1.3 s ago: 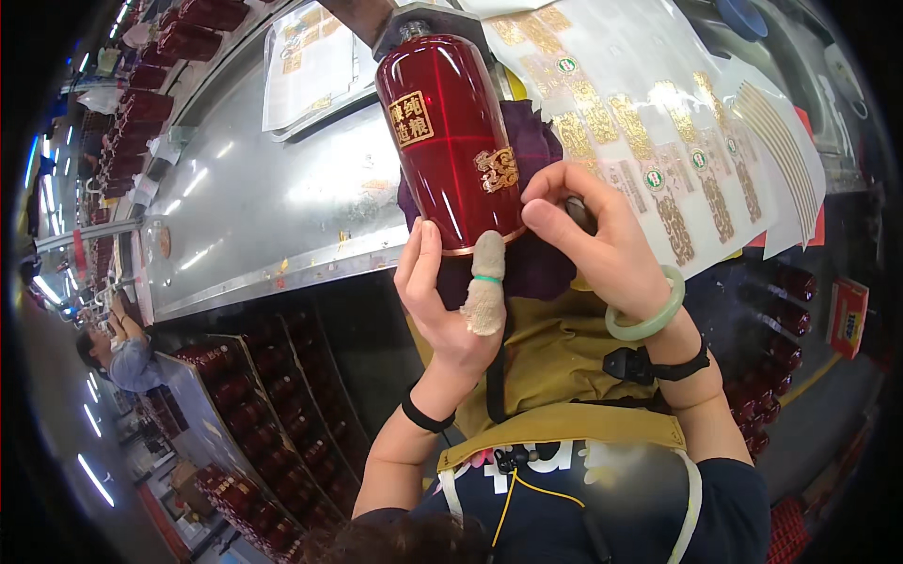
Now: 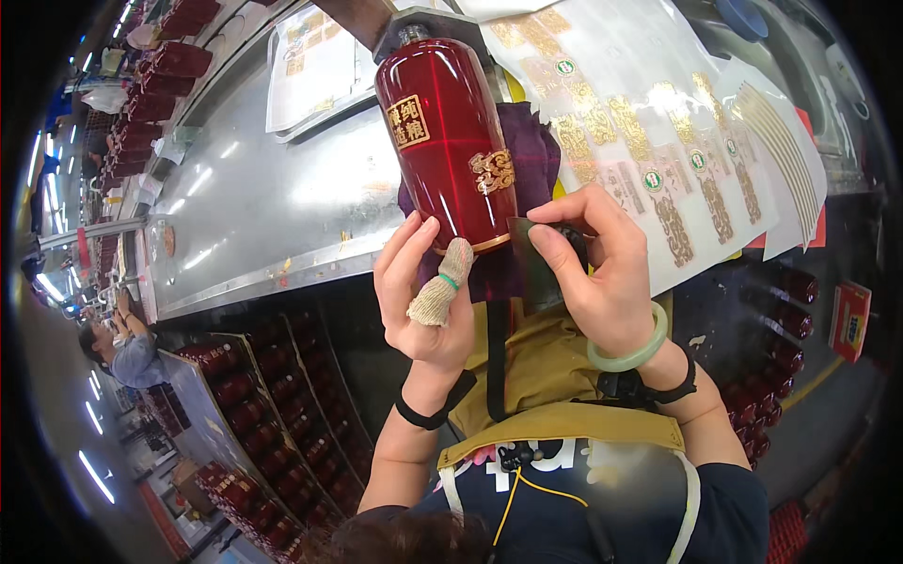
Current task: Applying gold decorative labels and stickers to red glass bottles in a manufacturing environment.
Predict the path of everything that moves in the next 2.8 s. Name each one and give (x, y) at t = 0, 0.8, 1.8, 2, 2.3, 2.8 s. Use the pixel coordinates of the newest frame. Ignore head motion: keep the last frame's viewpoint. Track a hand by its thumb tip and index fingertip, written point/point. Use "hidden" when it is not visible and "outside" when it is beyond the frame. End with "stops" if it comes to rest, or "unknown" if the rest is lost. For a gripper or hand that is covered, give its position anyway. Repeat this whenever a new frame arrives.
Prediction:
dark flat scraper: (543, 254) (544, 253) (568, 225) (573, 218) (548, 235) (552, 254)
left hand: (468, 245)/(457, 236) (468, 249)/(445, 228) (472, 249)/(452, 235) (467, 249)/(443, 228) (456, 252)/(431, 230) (455, 249)/(425, 227)
right hand: (537, 232)/(541, 220) (539, 226)/(539, 211) (514, 246)/(533, 228) (534, 221)/(549, 198) (527, 229)/(533, 214) (511, 255)/(529, 227)

